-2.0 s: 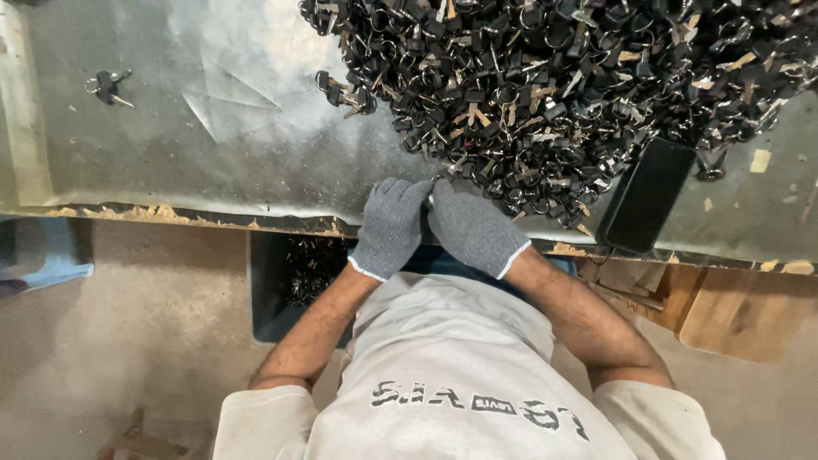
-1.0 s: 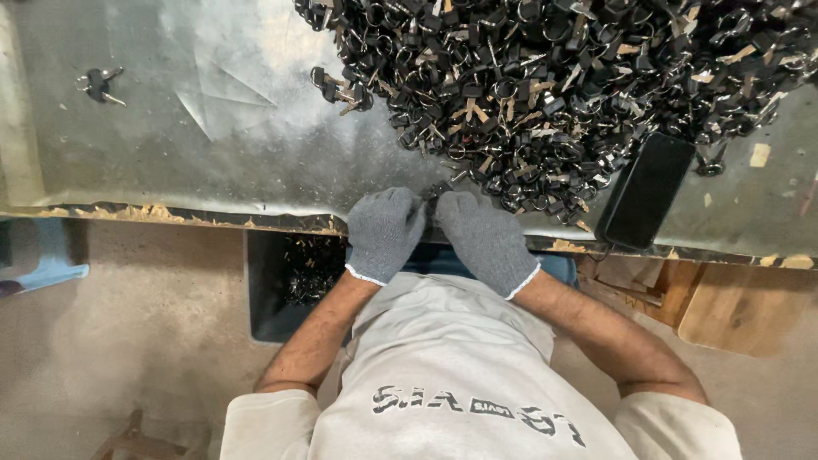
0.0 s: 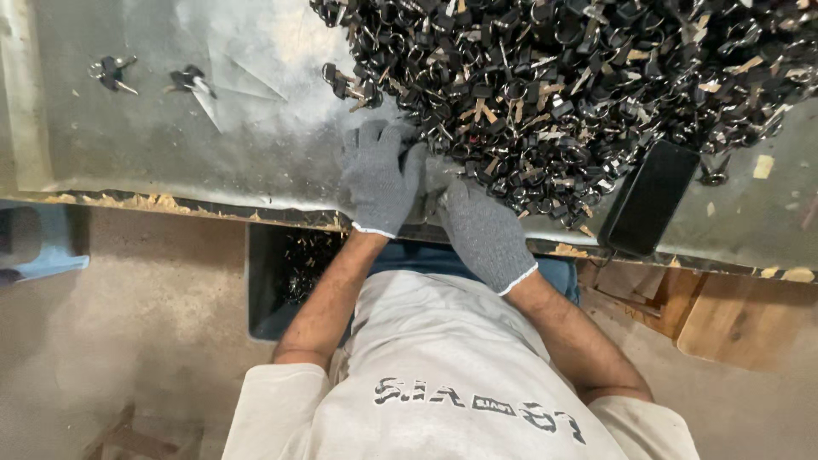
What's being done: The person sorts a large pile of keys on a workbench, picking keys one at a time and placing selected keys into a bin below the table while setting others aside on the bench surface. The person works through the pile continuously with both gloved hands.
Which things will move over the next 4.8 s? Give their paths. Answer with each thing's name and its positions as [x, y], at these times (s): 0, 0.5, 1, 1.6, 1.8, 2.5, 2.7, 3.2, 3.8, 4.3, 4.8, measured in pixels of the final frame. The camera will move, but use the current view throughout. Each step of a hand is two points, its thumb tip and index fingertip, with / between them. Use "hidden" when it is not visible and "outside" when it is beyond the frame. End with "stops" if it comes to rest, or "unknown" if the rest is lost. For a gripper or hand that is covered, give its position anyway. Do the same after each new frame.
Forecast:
black-headed keys on a ring: [189, 82] [109, 19] stops
black-headed keys on a ring: [409, 138] [421, 186] [424, 189] [428, 186] [434, 190] [430, 181] [435, 179] [421, 170] stops
left hand: [414, 150]/[402, 134] [420, 197]/[406, 160] [416, 202]/[415, 191] [416, 202]/[414, 192] [421, 208]/[412, 204] [428, 190]/[425, 170] [431, 186]/[427, 170] [411, 196]/[413, 182] [417, 191]/[417, 172] [413, 199]/[420, 174] [414, 198]/[412, 176]
right hand: [441, 208]/[456, 194] [445, 213]/[463, 202] [438, 207]/[442, 192] [433, 206]/[447, 191] [448, 212]/[457, 200] [428, 237]/[439, 216] [449, 212]/[462, 204] [439, 201]/[444, 191] [433, 205]/[444, 187] [441, 207]/[450, 198] [434, 201]/[448, 184]

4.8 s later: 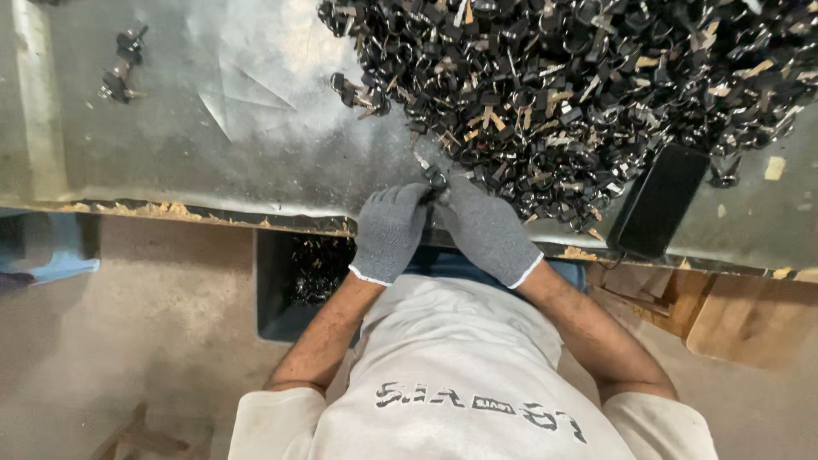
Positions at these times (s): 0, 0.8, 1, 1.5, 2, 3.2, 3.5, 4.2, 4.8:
black-headed keys on a ring: [435, 176] [438, 196] [352, 154] [109, 29] stops
black-headed keys on a ring: hidden hidden hidden [421, 176] [424, 177] [434, 176] [436, 179] [441, 176] [436, 191]
shiny silver lock cylinder: hidden [463, 177] [527, 141] stops
left hand: [422, 204]/[420, 183] [425, 210]/[418, 211] [389, 170]/[380, 167] [418, 195]/[410, 178] [419, 208]/[418, 193] [418, 198]/[422, 184] [423, 195]/[420, 187] [417, 204]/[426, 175] [423, 208]/[416, 205]

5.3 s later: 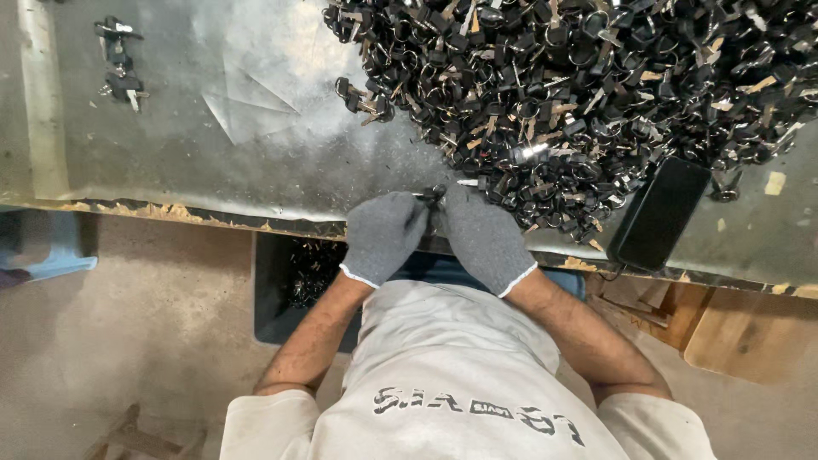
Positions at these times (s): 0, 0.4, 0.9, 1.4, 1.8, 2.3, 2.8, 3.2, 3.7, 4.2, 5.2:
black-headed keys on a ring: [433, 195] [144, 72] [132, 48] stops
black-headed keys on a ring: [358, 98] [376, 113] [392, 139] [439, 192] [443, 190] [442, 187] [442, 193] [445, 188] [445, 204] stops
left hand: [415, 206]/[407, 206] [360, 104]/[354, 94] [382, 142]/[374, 121] [426, 208]/[426, 189] [425, 214]/[426, 199] [428, 220]/[434, 201] [427, 215]/[432, 198] [428, 219]/[437, 197] [430, 218]/[423, 211] [432, 231]/[426, 226] [427, 208]/[426, 186]
right hand: [445, 219]/[455, 206] [442, 219]/[458, 203] [437, 228]/[447, 200] [453, 220]/[467, 208] [445, 219]/[459, 210] [453, 216]/[456, 210] [458, 208]/[464, 205] [451, 222]/[456, 212] [457, 226]/[468, 220] [442, 229]/[452, 220] [439, 250]/[449, 226]

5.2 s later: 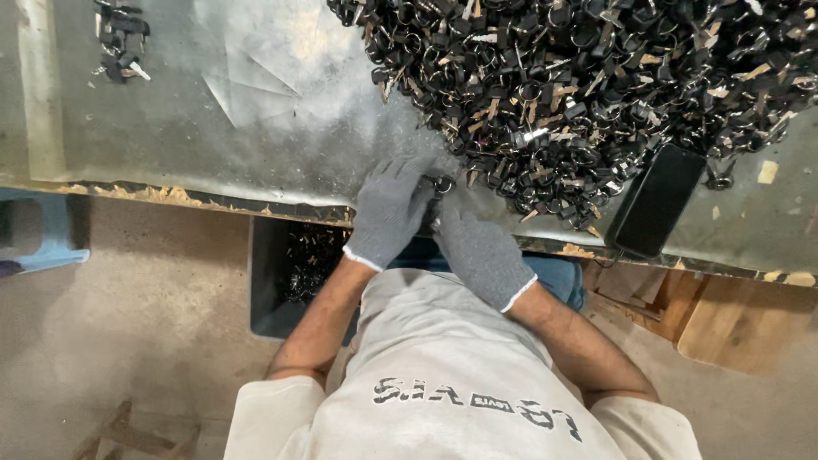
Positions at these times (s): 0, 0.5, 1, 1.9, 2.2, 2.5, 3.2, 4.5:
black-headed keys on a ring: [441, 187] [434, 184] [438, 171] [389, 203] [158, 37] [130, 9] stops
left hand: [428, 193]/[427, 170] [424, 199]/[424, 186] [424, 207]/[431, 176] [402, 190]/[395, 189] [455, 180]/[441, 163] [438, 194]/[433, 182] [423, 202]/[429, 187] [426, 203]/[430, 190]
right hand: [439, 237]/[449, 213] [447, 206]/[458, 197] [452, 207]/[457, 196] [439, 219]/[450, 204] [450, 233]/[461, 207] [457, 216]/[471, 204] [442, 207]/[458, 185] [451, 201]/[459, 178]

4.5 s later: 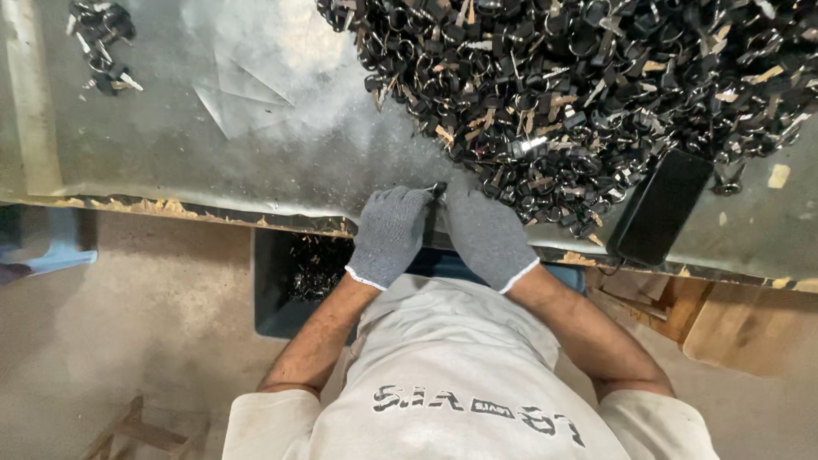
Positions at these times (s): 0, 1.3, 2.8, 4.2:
left hand: [423, 211]/[427, 198] [424, 214]/[414, 213] [418, 206]/[407, 204] [416, 206]/[418, 196]
right hand: [449, 209]/[457, 185] [453, 225]/[460, 218] [444, 242]/[458, 223] [440, 214]/[447, 201]

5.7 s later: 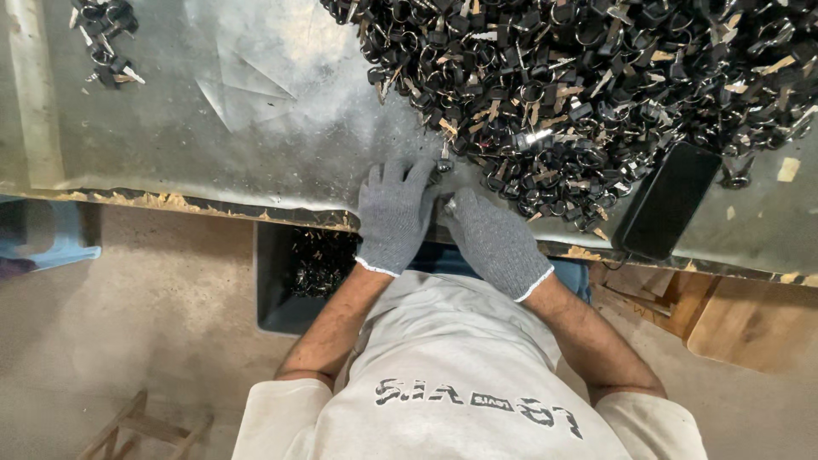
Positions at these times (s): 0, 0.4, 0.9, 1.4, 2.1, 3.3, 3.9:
black-headed keys on a ring: [442, 165] [439, 171] [435, 168] [440, 161] [199, 127] [182, 123] [182, 123]
left hand: [432, 193]/[428, 158] [423, 195]/[421, 183] [426, 190]/[419, 171] [420, 191]/[425, 179] [453, 175]/[444, 154] [424, 195]/[421, 186] [423, 198]/[425, 187]
right hand: [450, 223]/[463, 208] [440, 205]/[452, 184] [448, 203]/[461, 174] [454, 197]/[459, 178] [453, 216]/[468, 180] [438, 206]/[450, 197] [455, 199]/[462, 186]

